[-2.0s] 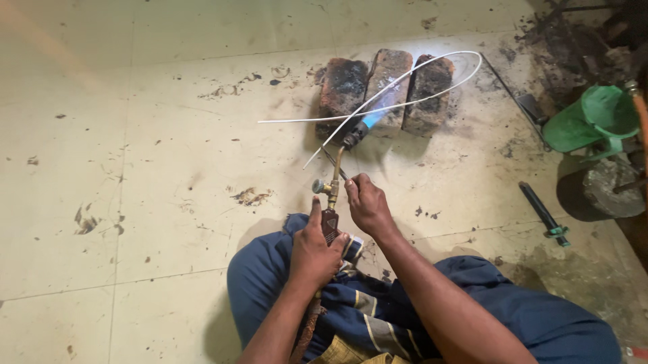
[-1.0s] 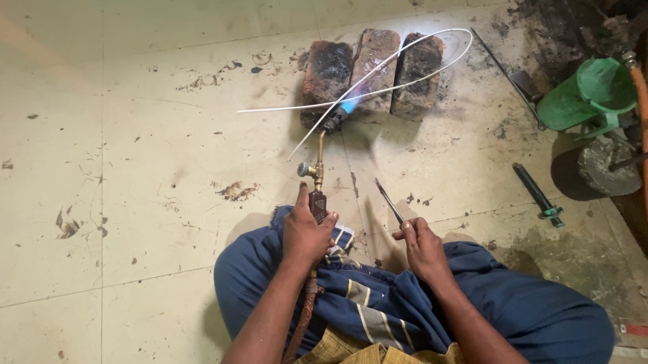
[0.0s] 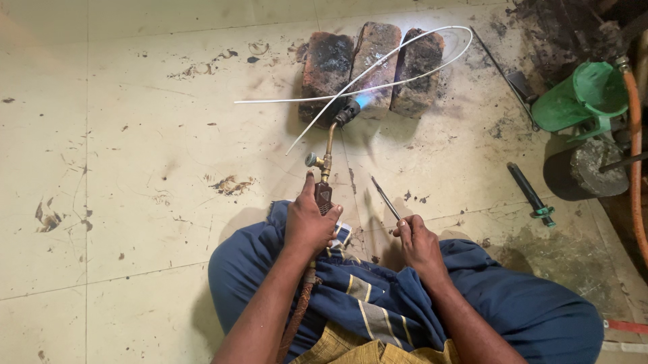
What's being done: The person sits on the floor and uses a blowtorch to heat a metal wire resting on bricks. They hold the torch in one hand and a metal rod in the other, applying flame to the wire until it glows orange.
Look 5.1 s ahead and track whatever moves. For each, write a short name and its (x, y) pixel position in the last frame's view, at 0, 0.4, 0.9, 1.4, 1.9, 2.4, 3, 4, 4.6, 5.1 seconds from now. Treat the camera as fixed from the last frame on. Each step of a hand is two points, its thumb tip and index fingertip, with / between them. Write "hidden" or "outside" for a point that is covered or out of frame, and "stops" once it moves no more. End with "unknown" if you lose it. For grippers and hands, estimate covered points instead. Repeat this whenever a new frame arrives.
metal tweezers (rod-like tool): (387, 199) (386, 199) (386, 199) (385, 199) (384, 199) (383, 199) (383, 200) (429, 119) (429, 98) (406, 101)
looped silver wire: (378, 87) (378, 87) (378, 87) (378, 87) (378, 87) (378, 87) (378, 87) (378, 87) (380, 85) (360, 95)
right hand: (403, 222)/(402, 225) (403, 222)/(403, 225) (402, 221)/(403, 225) (401, 221)/(401, 225) (401, 222)/(402, 225) (401, 222)/(401, 225) (400, 222)/(400, 226) (446, 134)/(441, 142) (439, 104)/(436, 115) (416, 110)/(414, 124)

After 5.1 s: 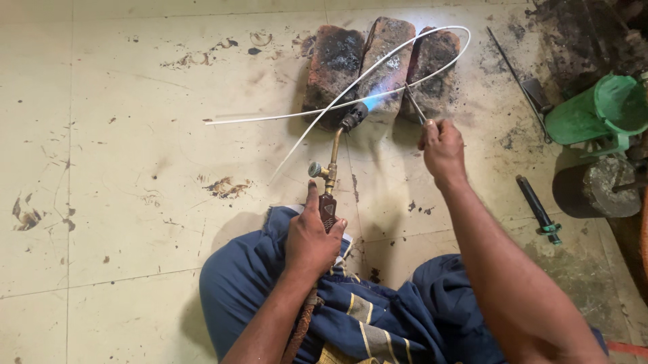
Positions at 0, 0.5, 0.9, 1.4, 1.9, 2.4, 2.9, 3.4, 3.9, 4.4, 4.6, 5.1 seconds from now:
brass blowtorch with brown handle: (331, 175) (331, 175) (330, 174) (323, 176) (321, 174) (314, 178) (324, 174) (333, 172) stops
metal tweezers (rod-like tool): (416, 105) (409, 110) (440, 132) (438, 201) (424, 199) (420, 198) stops
left hand: (343, 223)/(307, 181) (343, 222)/(307, 182) (343, 221)/(307, 181) (336, 220)/(300, 181) (333, 221)/(298, 184) (329, 225)/(294, 188) (334, 223)/(299, 182) (341, 220)/(309, 179) stops
right hand: (426, 116)/(423, 130) (419, 124)/(417, 132) (455, 155)/(450, 162) (447, 224)/(446, 228) (432, 220)/(435, 224) (430, 221)/(431, 225) stops

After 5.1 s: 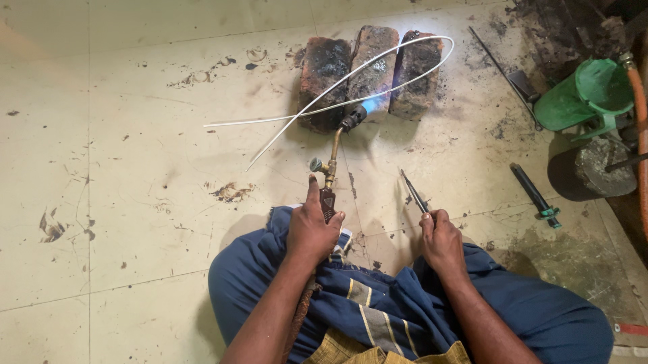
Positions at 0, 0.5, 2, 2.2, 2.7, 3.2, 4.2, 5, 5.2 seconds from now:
brass blowtorch with brown handle: (331, 170) (329, 170) (329, 169) (329, 170) (330, 170) (343, 164) (339, 159) stops
left hand: (341, 215)/(308, 177) (340, 214)/(306, 176) (340, 214)/(306, 178) (341, 214)/(306, 177) (340, 215)/(306, 179) (352, 209)/(328, 172) (352, 201)/(336, 177) (352, 201)/(334, 173) (352, 201)/(331, 172)

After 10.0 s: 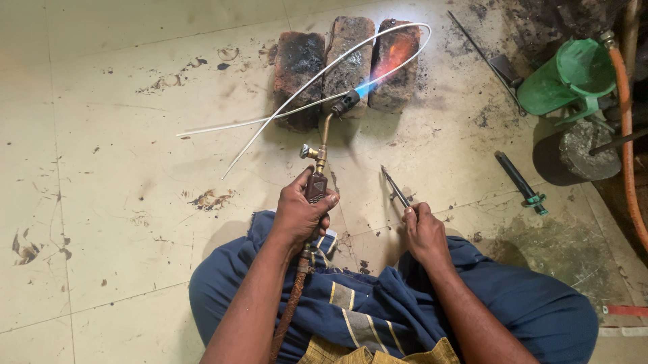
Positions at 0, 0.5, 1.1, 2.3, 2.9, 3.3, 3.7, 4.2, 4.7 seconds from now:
brass blowtorch with brown handle: (322, 156) (321, 156) (320, 156) (313, 159) (343, 146) (347, 147) stops
left hand: (336, 196)/(319, 168) (336, 197)/(322, 171) (337, 197)/(319, 168) (332, 198)/(311, 171) (355, 176)/(341, 157) (359, 178)/(351, 163) (358, 178)/(352, 168) (358, 182)/(353, 173) (359, 182)/(351, 166)

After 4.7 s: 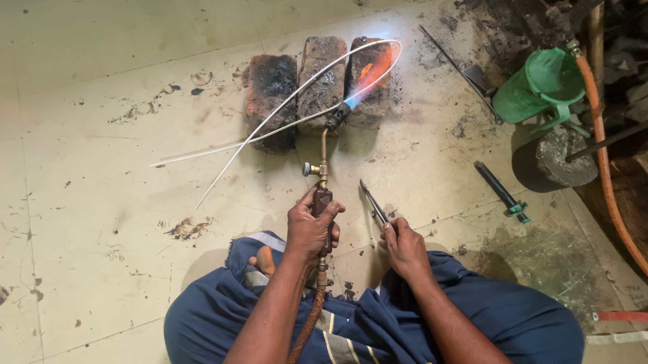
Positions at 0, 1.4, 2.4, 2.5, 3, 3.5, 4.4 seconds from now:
metal tweezers (rod-like tool): (375, 203) (374, 203) (375, 203) (376, 203) (376, 202) (394, 156) (373, 110)
right hand: (386, 224)/(389, 229) (386, 224)/(388, 229) (387, 224)/(389, 228) (387, 224)/(389, 228) (388, 223)/(389, 229) (406, 182)/(411, 188) (385, 128)/(389, 138)

